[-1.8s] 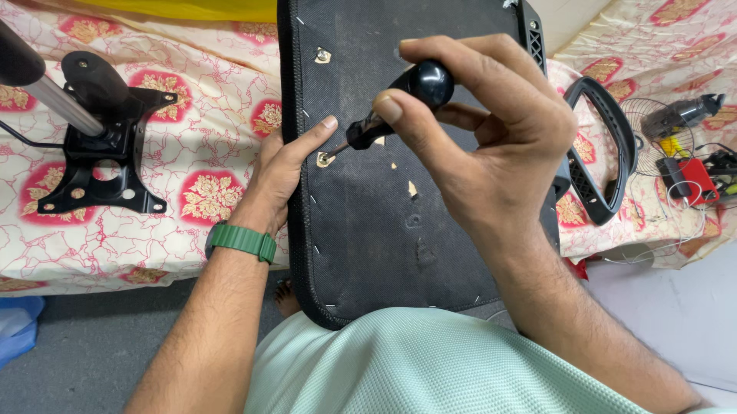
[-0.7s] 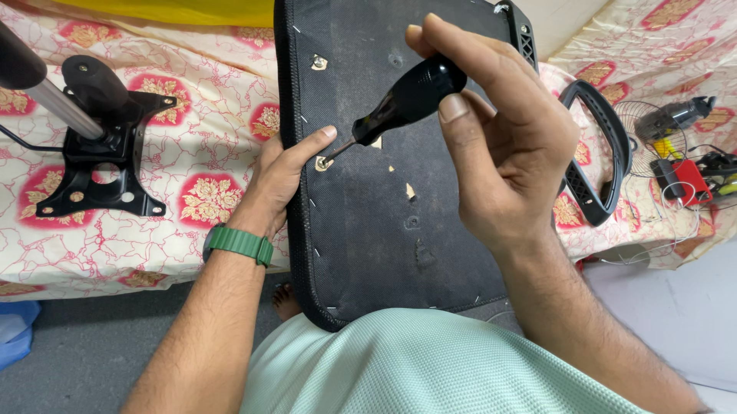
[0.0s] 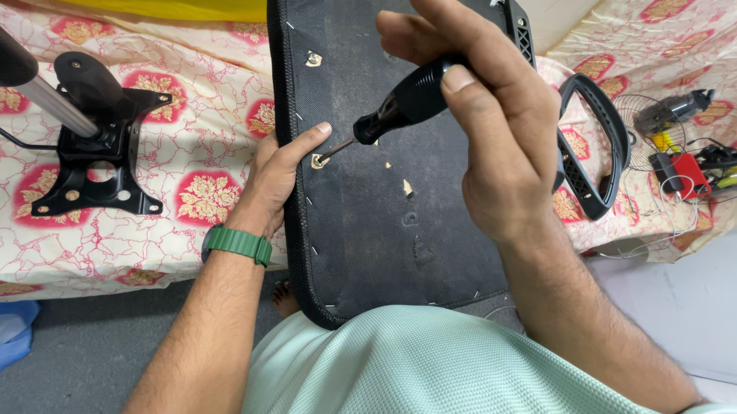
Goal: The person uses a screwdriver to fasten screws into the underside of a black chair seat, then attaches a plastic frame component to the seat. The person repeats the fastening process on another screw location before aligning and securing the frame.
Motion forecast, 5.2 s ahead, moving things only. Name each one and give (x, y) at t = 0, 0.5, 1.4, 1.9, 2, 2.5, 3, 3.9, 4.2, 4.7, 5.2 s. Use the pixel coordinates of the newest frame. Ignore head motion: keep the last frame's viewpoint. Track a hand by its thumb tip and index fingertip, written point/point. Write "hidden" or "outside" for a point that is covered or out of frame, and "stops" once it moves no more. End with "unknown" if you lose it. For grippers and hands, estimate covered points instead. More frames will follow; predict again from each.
large black-handled screwdriver: (394, 112) (399, 123) (409, 117) (411, 120) (411, 116) (410, 122) (415, 118) (416, 127) (417, 118) (413, 126) (417, 129)
right hand: (445, 65)/(419, 4) (414, 114)/(395, 36) (404, 113)/(385, 60) (402, 108)/(405, 66) (419, 138)/(389, 65) (396, 127)/(393, 60) (432, 140)/(391, 78) (406, 108)/(412, 71) (445, 134)/(399, 55) (433, 150)/(380, 83) (434, 154)/(396, 80)

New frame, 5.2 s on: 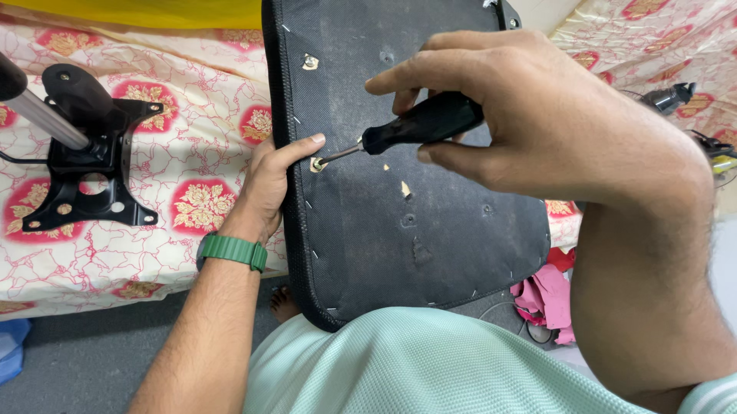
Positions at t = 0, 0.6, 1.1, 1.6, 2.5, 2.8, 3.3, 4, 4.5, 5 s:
large black-handled screwdriver: (402, 129) (407, 127) (406, 120) (410, 134) (393, 120) (388, 103) (401, 121) (398, 112) (386, 110) (380, 93)
right hand: (420, 153)/(380, 83) (407, 113)/(400, 78) (415, 105)/(416, 82) (410, 112)/(414, 95) (390, 151)/(347, 65) (398, 81)/outside (417, 77)/(408, 55) (412, 134)/(358, 56) (376, 108)/(376, 10) (397, 72)/outside

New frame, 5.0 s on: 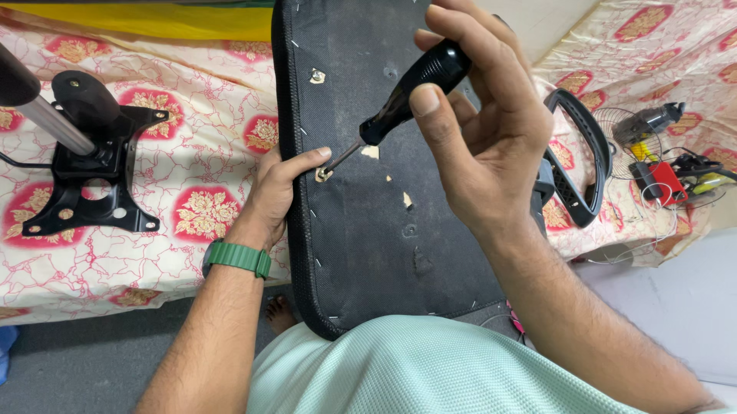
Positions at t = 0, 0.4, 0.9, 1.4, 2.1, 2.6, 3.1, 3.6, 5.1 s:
large black-handled screwdriver: (398, 106) (397, 112) (398, 113) (397, 103) (410, 114) (412, 119) (414, 116) (417, 129) (411, 109)
right hand: (416, 87)/(443, 20) (450, 86)/(451, 32) (434, 90)/(455, 37) (449, 83)/(461, 29) (453, 77)/(454, 36) (423, 82)/(433, 10) (452, 73)/(449, 19) (454, 66)/(477, 39) (474, 91)/(487, 27)

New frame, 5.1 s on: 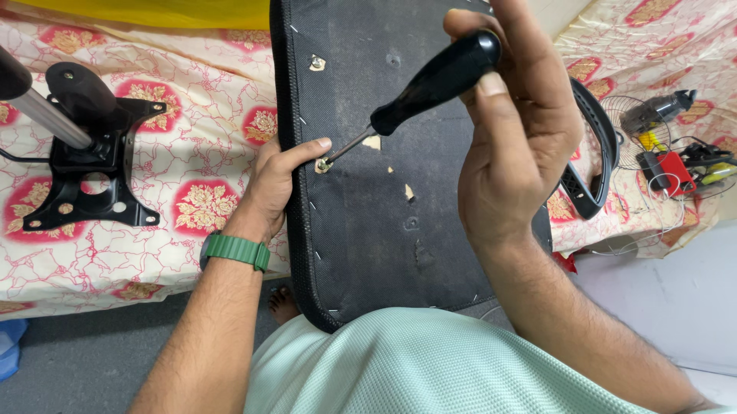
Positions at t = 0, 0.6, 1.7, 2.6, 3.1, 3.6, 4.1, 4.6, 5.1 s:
large black-handled screwdriver: (415, 99) (416, 102) (407, 93) (416, 95) (449, 92) (396, 142) (365, 158) (358, 171) (399, 154)
small metal screw: (326, 163) (326, 164) (325, 163) (327, 164) (326, 165) (326, 165) (322, 163) (322, 169) (362, 151)
left hand: (321, 143)/(330, 133) (321, 144)/(329, 130) (320, 143)/(329, 133) (323, 144)/(331, 132) (323, 144)/(333, 134) (322, 143)/(329, 135) (318, 145)/(326, 136) (319, 146)/(331, 142) (312, 148)/(321, 146)
right hand: (482, 80)/(497, 11) (470, 68)/(483, 15) (451, 73)/(478, 14) (472, 72)/(490, 16) (536, 71)/(549, 9) (339, 158)/(368, 146) (326, 171)/(346, 162) (323, 179)/(331, 164) (366, 158)/(368, 148)

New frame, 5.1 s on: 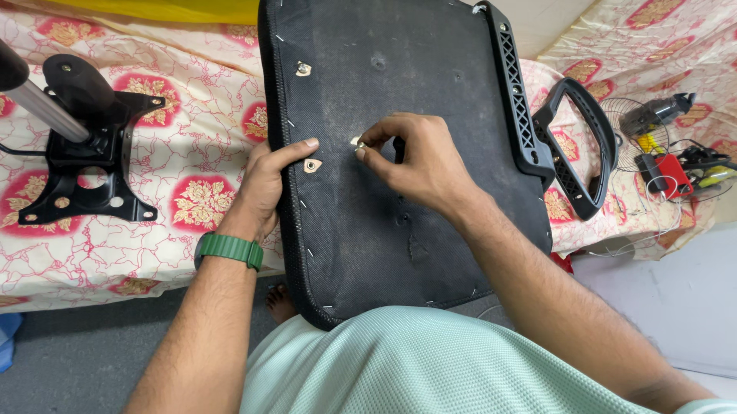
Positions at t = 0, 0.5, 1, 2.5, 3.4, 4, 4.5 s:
black chair seat with attached armrest: (402, 149) (385, 157) (379, 149) (365, 152) (359, 148) stops
large black-handled screwdriver: (398, 149) (407, 159) (386, 161) (464, 200) (580, 180) (583, 173) (579, 169)
small metal screw: (360, 146) (377, 157) (360, 161) (400, 151) (538, 130) stops
left hand: (310, 142)/(320, 141) (290, 156)/(301, 155) (275, 154)/(288, 158) (312, 156)/(272, 130) (556, 136)/(548, 121) (546, 129)/(538, 124) (543, 131)/(535, 125)
right hand: (364, 153)/(367, 143) (378, 162)/(378, 156) (362, 167)/(363, 163) (405, 155)/(405, 156) (541, 122)/(533, 138) (544, 131)/(532, 124) (539, 134)/(532, 123)

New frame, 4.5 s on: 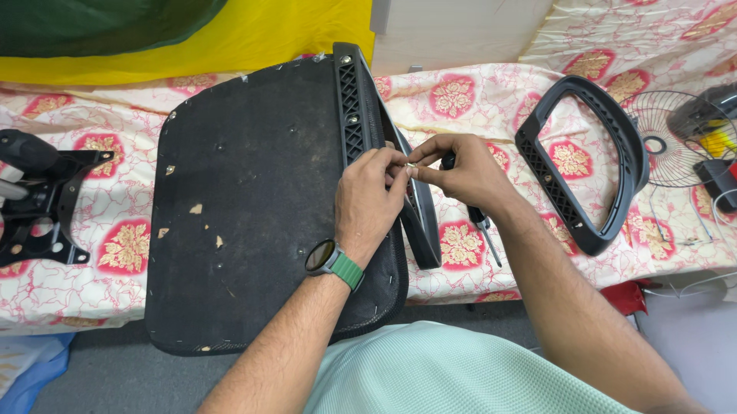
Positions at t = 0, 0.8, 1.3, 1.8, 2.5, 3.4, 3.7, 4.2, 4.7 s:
black chair seat with attached armrest: (268, 205) (268, 205) (268, 205) (268, 205) (268, 205) (278, 203) (280, 205) (283, 194) (276, 197)
large black-handled screwdriver: (473, 209) (491, 215) (516, 242) (504, 229) (486, 208) (425, 226) (428, 223) (454, 216) (441, 177)
small metal screw: (409, 167) (457, 185) (478, 193) (478, 186) hidden hidden hidden hidden hidden
left hand: (408, 171)/(403, 164) (435, 167)/(423, 173) (461, 186)/(449, 179) (459, 188)/(447, 182) (350, 144)/(350, 141) (194, 196)/(183, 205) (186, 182)/(192, 199) (164, 165)/(197, 177) (169, 169)/(200, 166)
right hand: (413, 173)/(412, 161) (434, 172)/(440, 169) (481, 200)/(483, 198) (479, 192)/(483, 191) (456, 160)/(456, 159) (359, 164)/(399, 149) (366, 173)/(398, 165) (404, 157)/(423, 157) (434, 117)/(440, 86)

